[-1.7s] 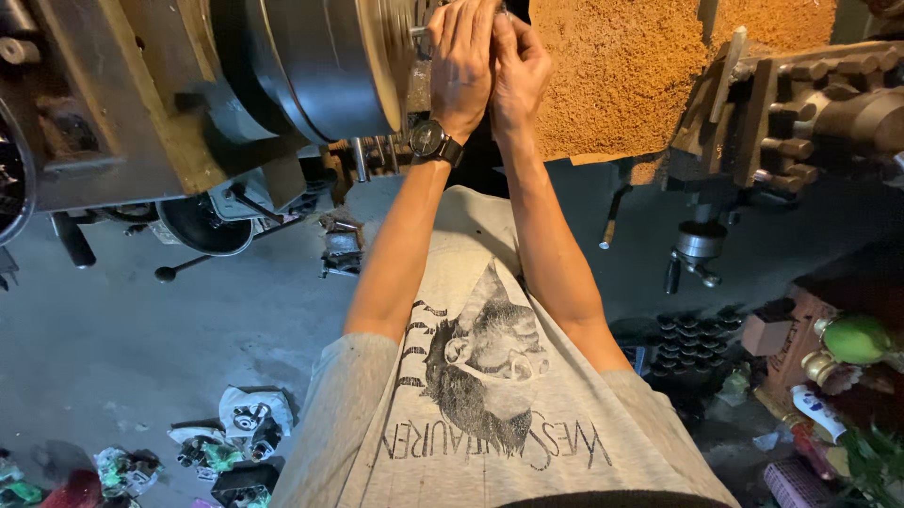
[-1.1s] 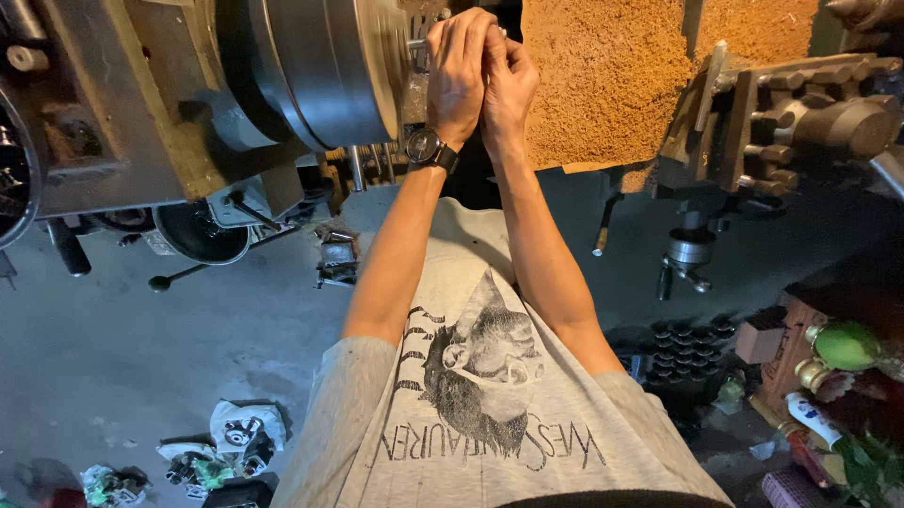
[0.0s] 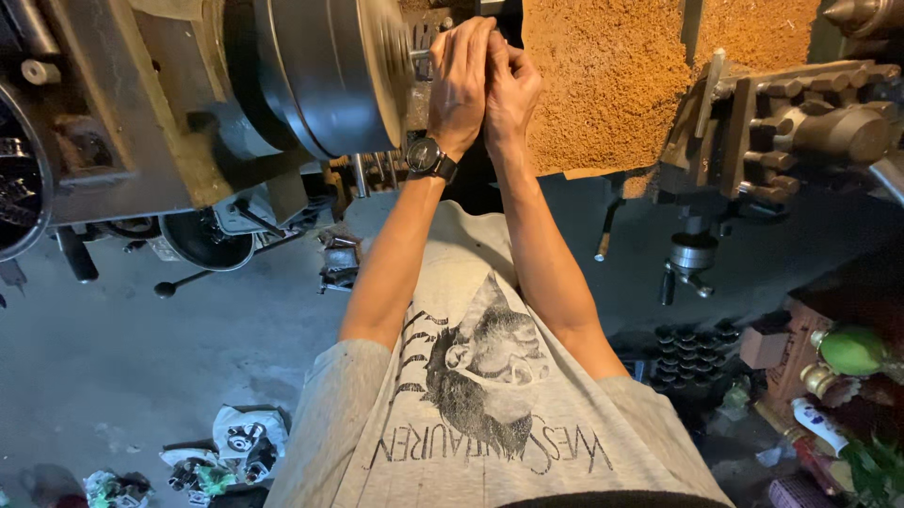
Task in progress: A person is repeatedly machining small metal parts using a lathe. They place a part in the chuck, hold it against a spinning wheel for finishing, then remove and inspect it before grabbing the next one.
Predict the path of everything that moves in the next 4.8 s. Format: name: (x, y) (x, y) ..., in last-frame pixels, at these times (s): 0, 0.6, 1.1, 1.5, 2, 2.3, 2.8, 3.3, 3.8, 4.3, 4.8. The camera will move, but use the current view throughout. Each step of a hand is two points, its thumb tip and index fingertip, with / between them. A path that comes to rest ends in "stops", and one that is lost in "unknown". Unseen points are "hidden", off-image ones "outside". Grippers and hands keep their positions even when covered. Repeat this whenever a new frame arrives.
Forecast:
small shiny metal ring part: hidden (495, 40) (498, 42) (517, 76) (546, 125) (548, 135) (524, 48) (501, 43) (499, 40) stops
left hand: (491, 45)/(491, 22) (489, 48)/(491, 25) (489, 46)/(491, 25) (492, 42)/(490, 24) (513, 180)/(514, 158) (515, 184)/(518, 162) (505, 102)/(490, 65) (499, 48)/(496, 27) (492, 43)/(497, 28) (492, 42)/(490, 23) (489, 46)/(491, 20)
right hand: (495, 38)/(484, 54) (490, 52)/(493, 33) (491, 50)/(487, 38) (495, 40)/(487, 41) (533, 131)/(557, 105) (539, 141)/(560, 121) (531, 56)/(535, 35) (497, 58)/(501, 29) (496, 51)/(494, 32) (495, 41)/(486, 37) (494, 42)/(485, 56)

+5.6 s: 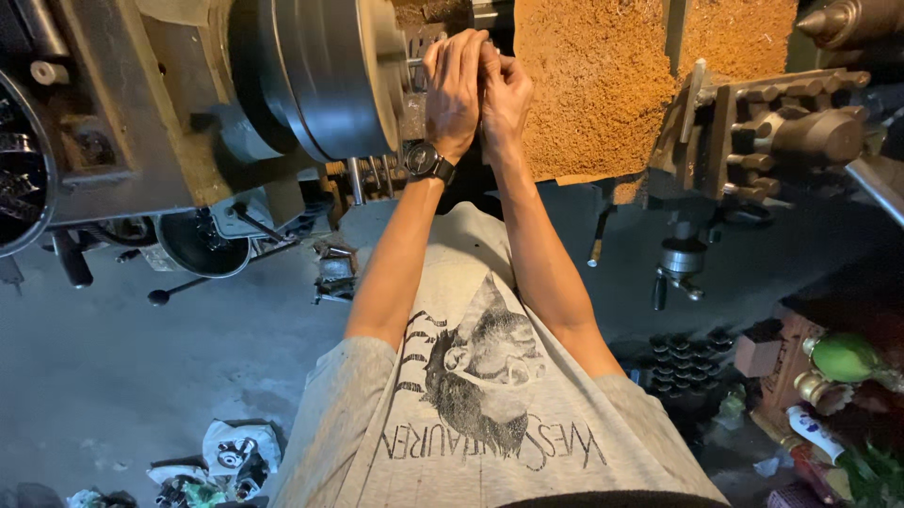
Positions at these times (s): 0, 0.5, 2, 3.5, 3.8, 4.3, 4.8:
small shiny metal ring part: (494, 48) (492, 50) hidden (521, 112) (506, 141) hidden hidden
left hand: (483, 57)/(484, 34) (481, 57)/(486, 38) (482, 57)/(484, 36) (493, 178)/(494, 159) (479, 176)/(480, 156) (358, 225)/(359, 230) (155, 300)/(141, 308)
right hand: (486, 47)/(478, 67) (485, 55)/(480, 56) (485, 51)/(475, 64) (512, 119)/(526, 101) (498, 146)/(509, 125) (468, 216)/(473, 182) (474, 208)/(477, 187)

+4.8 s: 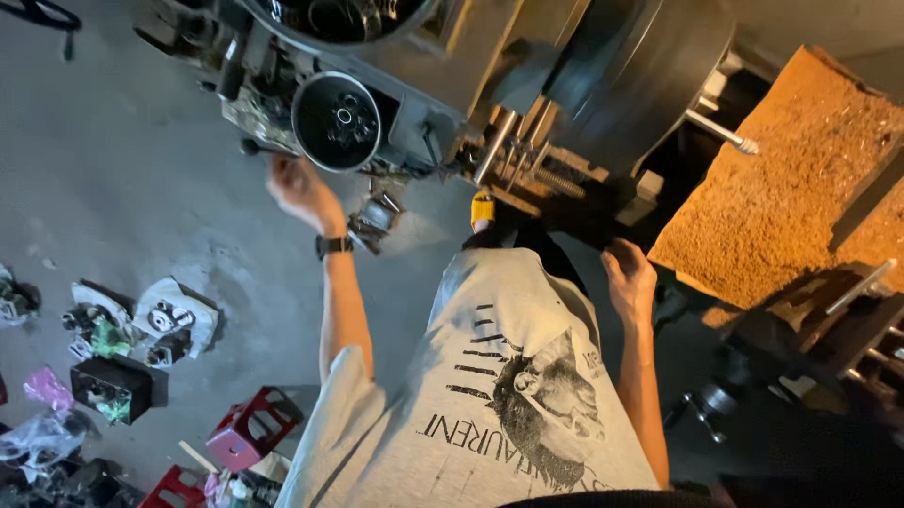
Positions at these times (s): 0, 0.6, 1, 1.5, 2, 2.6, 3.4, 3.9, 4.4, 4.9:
small shiny metal ring part: hidden hidden hidden (720, 224) (744, 148) (754, 146) (757, 146) (755, 144) stops
left hand: (297, 158)/(279, 157) outside (557, 208)/(578, 217) (720, 239)/(735, 228) (747, 147)/(757, 134) (758, 147)/(763, 130) (762, 149)/(764, 134) (746, 144)/(762, 125) (749, 143)/(759, 133) (747, 146)/(758, 132)
right hand: (603, 254)/(614, 239) (621, 236)/(627, 224) (626, 245)/(628, 234) (726, 226)/(731, 216) (727, 151)/(731, 135) (741, 149)/(734, 137) (745, 147)/(735, 138) (753, 145)/(720, 146) (754, 143)/(723, 145) (742, 149)/(735, 138)

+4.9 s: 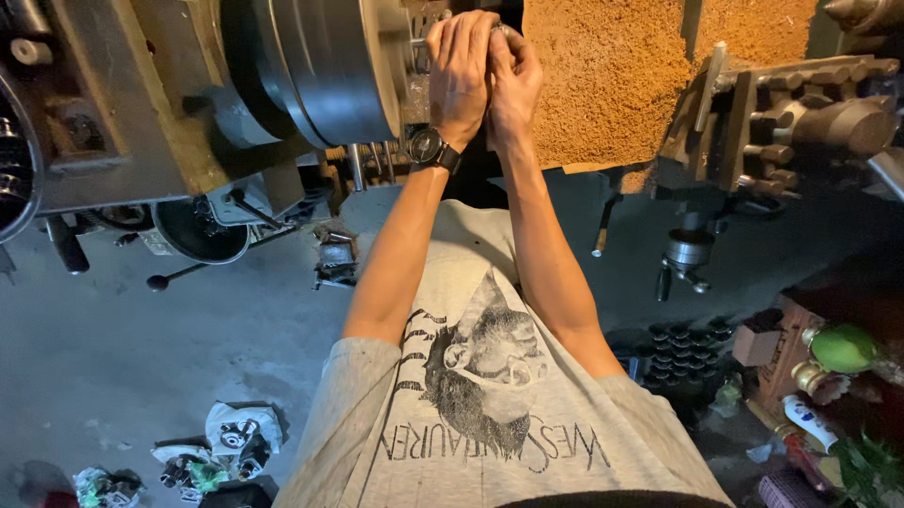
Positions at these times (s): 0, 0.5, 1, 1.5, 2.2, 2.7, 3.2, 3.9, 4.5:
small shiny metal ring part: (500, 28) (499, 32) (496, 26) hidden hidden hidden (548, 86) (500, 27) (505, 31)
left hand: (493, 35)/(493, 15) (490, 39)/(493, 18) (491, 39)/(491, 8) (493, 36)/(492, 14) (495, 35)/(492, 5) (485, 43)/(490, 10) (511, 134)/(513, 112) (494, 43)/(489, 11) (494, 33)/(495, 12)
right hand: (496, 38)/(497, 27) (494, 43)/(490, 28) (495, 35)/(485, 37) (495, 35)/(485, 44) (497, 33)/(489, 31) (502, 33)/(486, 54) (538, 96)/(561, 70) (499, 44)/(508, 9) (496, 31)/(487, 39)

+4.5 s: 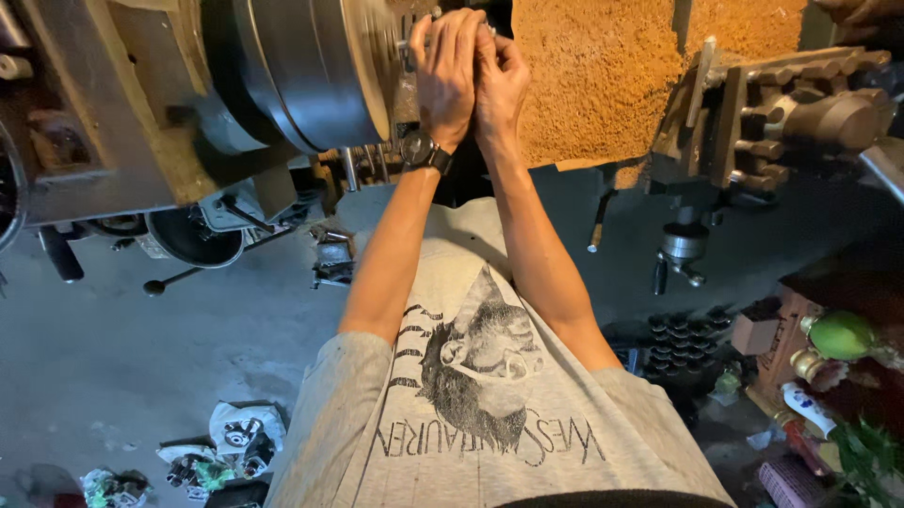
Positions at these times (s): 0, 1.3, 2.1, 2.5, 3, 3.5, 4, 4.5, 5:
right hand: (480, 32)/(472, 40) (478, 37)/(475, 24) (479, 37)/(476, 36) (481, 34)/(475, 38) (478, 40)/(479, 22) (480, 40)/(475, 26) (481, 35)/(473, 33) (482, 35)/(477, 39) (483, 30)/(472, 42)

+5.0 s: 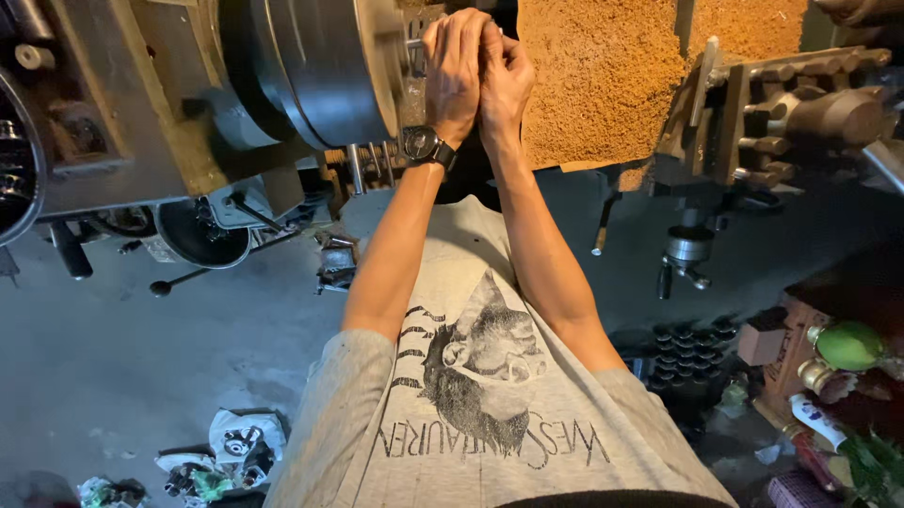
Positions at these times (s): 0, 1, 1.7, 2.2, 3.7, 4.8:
small shiny metal ring part: hidden (534, 143) (414, 194) hidden hidden hidden
left hand: (487, 34)/(487, 17) (496, 174)/(503, 157) (414, 204)/(413, 200) (177, 259)/(180, 261) outside (482, 45)/(472, 6)
right hand: (491, 28)/(480, 42) (521, 152)/(550, 125) (460, 204)/(459, 160) (459, 211)/(459, 193) (467, 185)/(467, 170) (485, 41)/(489, 19)

